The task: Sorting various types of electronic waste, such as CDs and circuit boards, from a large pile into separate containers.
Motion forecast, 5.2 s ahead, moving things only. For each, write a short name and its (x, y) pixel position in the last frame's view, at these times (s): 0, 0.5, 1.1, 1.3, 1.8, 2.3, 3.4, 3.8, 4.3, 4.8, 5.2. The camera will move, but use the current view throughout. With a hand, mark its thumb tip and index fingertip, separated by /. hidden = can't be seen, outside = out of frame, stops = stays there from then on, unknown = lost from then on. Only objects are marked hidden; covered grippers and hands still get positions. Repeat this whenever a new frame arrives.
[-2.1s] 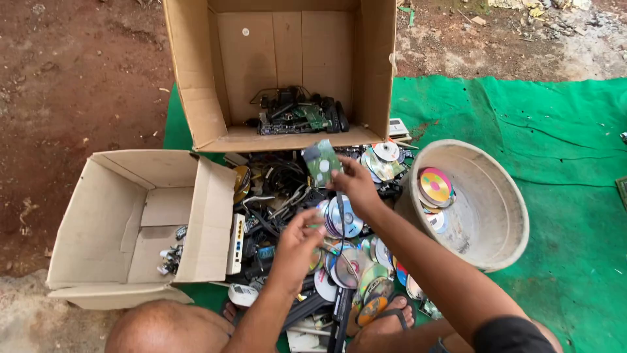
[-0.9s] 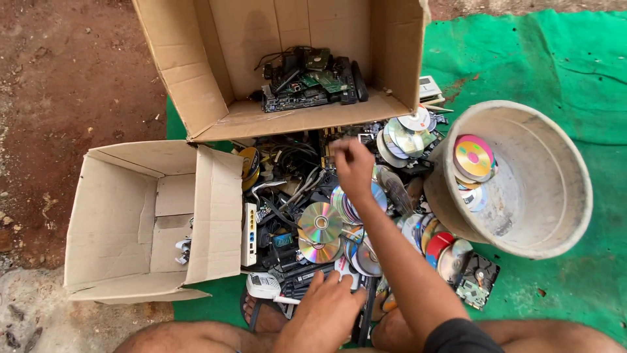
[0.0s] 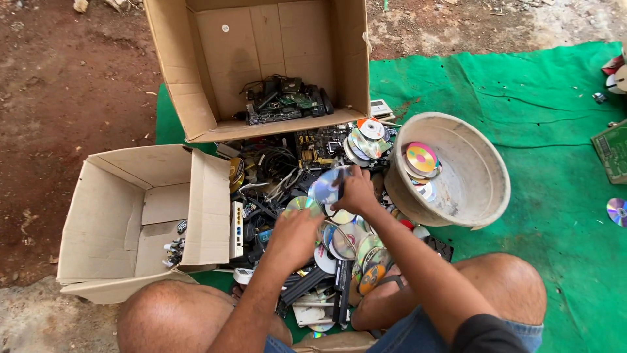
blue CD with handwriting: (331, 184) (325, 184) (329, 187) (329, 187) (340, 181) (321, 183) (318, 192) (369, 177) (446, 131) (414, 156) (417, 152)
left hand: (319, 239)/(324, 225) (303, 189)/(308, 177) (307, 190)/(309, 175) (307, 189)/(310, 170) (312, 193)/(316, 175) (288, 180)/(294, 158) (289, 180)/(302, 163) (316, 192)/(324, 168) (325, 209)/(333, 197) (329, 225)/(330, 220) (330, 226)/(335, 220)
right hand: (331, 211)/(334, 190) (325, 217)/(337, 160) (328, 217)/(347, 164) (327, 221)/(349, 166) (326, 220)/(363, 164) (326, 219)/(353, 175) (320, 225)/(349, 167) (381, 175)/(381, 183) (447, 147)/(450, 139) (424, 165)/(427, 164) (432, 164)/(433, 167)

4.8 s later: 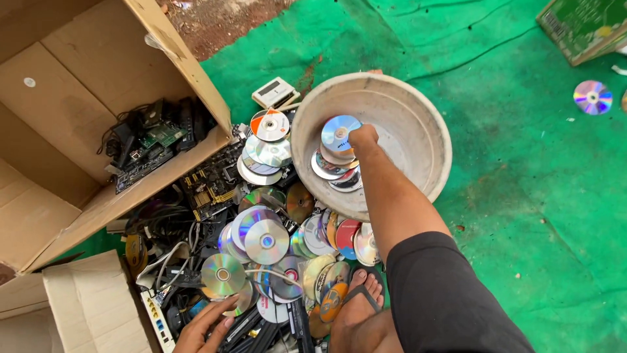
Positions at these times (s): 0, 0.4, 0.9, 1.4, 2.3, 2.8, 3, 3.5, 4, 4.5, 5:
Tower Heist DVD: (275, 200) (275, 200) (275, 200) (293, 209) (163, 315) (163, 316) (161, 317) (160, 318) (155, 321) (149, 330) (138, 337)
left hand: (232, 313)/(241, 295) (227, 325)/(240, 299) (139, 352)/(160, 315) outside/(88, 351) outside outside/(93, 344) outside/(92, 343) outside/(92, 341) outside/(87, 342) outside/(85, 342) outside/(90, 336)
right hand: (355, 141)/(360, 136) (359, 142)/(363, 142) (259, 150)/(262, 148) (290, 210)/(295, 199) outside/(147, 298) outside/(149, 293) outside/(149, 293) (173, 350)/(154, 289) (173, 350)/(155, 288) outside/(141, 299) outside/(102, 326)

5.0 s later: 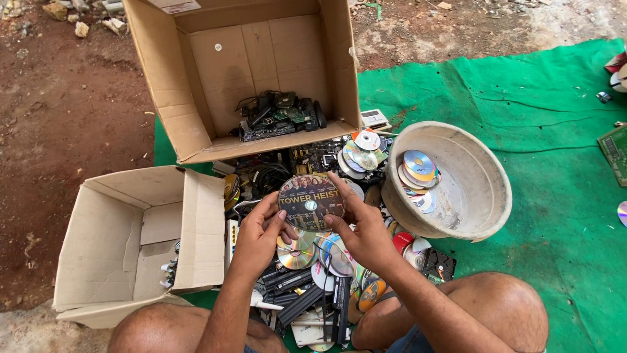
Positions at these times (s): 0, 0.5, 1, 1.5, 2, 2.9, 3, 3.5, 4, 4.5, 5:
Tower Heist DVD: (312, 204) (429, 133) (409, 166) (401, 170) (404, 163) stops
white mini CD with yellow label: hidden hidden hidden hidden hidden (288, 213) (296, 217) (314, 213) (316, 214) (327, 196) (433, 126)
left hand: (280, 213)/(286, 191) (306, 229)/(307, 214) (302, 233)/(303, 224) (295, 237)/(300, 230) (300, 234)/(304, 223) (277, 223)/(280, 201) (283, 226)/(288, 205) (296, 224)/(302, 200) (296, 225)/(302, 197) (299, 222)/(295, 189) (312, 237)/(315, 217)
right hand: (329, 218)/(333, 172) (438, 147)/(445, 128) (412, 170)/(416, 162) (408, 170)/(417, 161) (392, 134)/(394, 131) (303, 217)/(306, 211) (310, 221)/(316, 213) (329, 215)/(331, 195) (331, 215)/(325, 199) (343, 201)/(341, 188) (438, 138)/(444, 128)

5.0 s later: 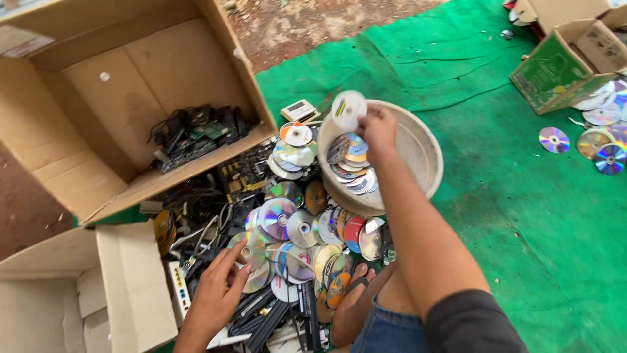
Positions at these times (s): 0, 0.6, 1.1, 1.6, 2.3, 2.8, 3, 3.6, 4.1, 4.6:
white mini CD with yellow label: (349, 110) (345, 149) (337, 152) (326, 155) stops
optical pickup with white ribbon cable: hidden hidden hidden hidden hidden hidden hidden hidden (223, 231) (222, 262)
left hand: (249, 265)/(250, 240) (259, 267)/(253, 242) (266, 295)/(259, 264) (260, 296)/(251, 265) (257, 302)/(250, 271) (263, 303)/(258, 272) (262, 300)/(258, 269) (263, 303)/(258, 270) (200, 261)/(187, 237) (197, 269)/(206, 249)
right hand: (359, 119)/(362, 107) (349, 156)/(355, 151) (331, 126)/(332, 119) (319, 208)/(319, 194) (326, 210)/(329, 207) (321, 208)/(325, 194) (317, 210)/(330, 200) (324, 207)/(329, 203) (231, 239)/(229, 225) (236, 278)/(226, 246)

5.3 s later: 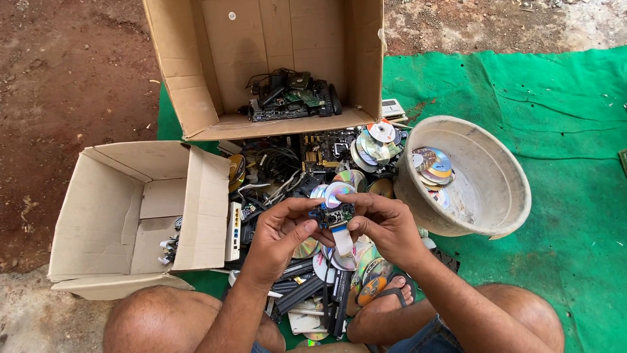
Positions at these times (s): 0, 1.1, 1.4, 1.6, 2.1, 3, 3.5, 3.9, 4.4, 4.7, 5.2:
optical pickup with white ribbon cable: (334, 214) (335, 214) (331, 206) (333, 203) (336, 201) (320, 220) (178, 215) (183, 225) stops
left hand: (316, 223)/(323, 203) (325, 231)/(323, 206) (315, 213)/(328, 210) (324, 225)/(332, 218) (325, 222)/(327, 216) (270, 258)/(279, 230) outside outside outside outside/(1, 262) (70, 226)/(87, 228)
right hand: (346, 224)/(341, 197) (348, 221)/(343, 196) (336, 224)/(333, 206) (345, 215)/(342, 208) (349, 214)/(358, 198) (314, 228)/(316, 186) (155, 235)/(138, 205) (166, 246)/(166, 241) (162, 246)/(160, 243) (197, 204)/(194, 201) (238, 217)/(239, 208)

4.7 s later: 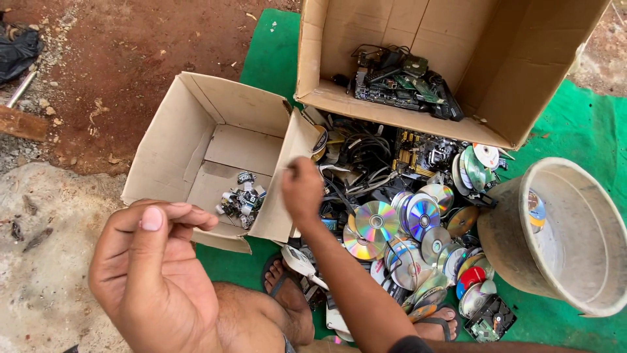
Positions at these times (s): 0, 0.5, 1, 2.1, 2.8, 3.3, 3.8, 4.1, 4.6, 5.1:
small black circuit module with metal end: hidden (321, 178) (467, 239) (545, 292) (539, 288) (422, 245) (234, 190) (234, 202) (244, 207) (244, 207)
left hand: (154, 217)/(171, 214) (248, 192)/(260, 198) (421, 234)/(417, 214) (482, 283)/(494, 262) (479, 279)/(489, 261) (407, 217)/(409, 221) (76, 209)/(105, 210) (40, 214)/(75, 209) (69, 211)/(96, 207) (133, 184)/(157, 190)
right hand: (291, 172)/(289, 169) (316, 196)/(319, 186) (452, 235)/(448, 210) (522, 273)/(529, 281) (519, 271)/(524, 276) (423, 245)/(425, 231) (235, 185)/(235, 186) (244, 188)/(241, 191) (293, 175)/(292, 175) (292, 213)/(298, 222)

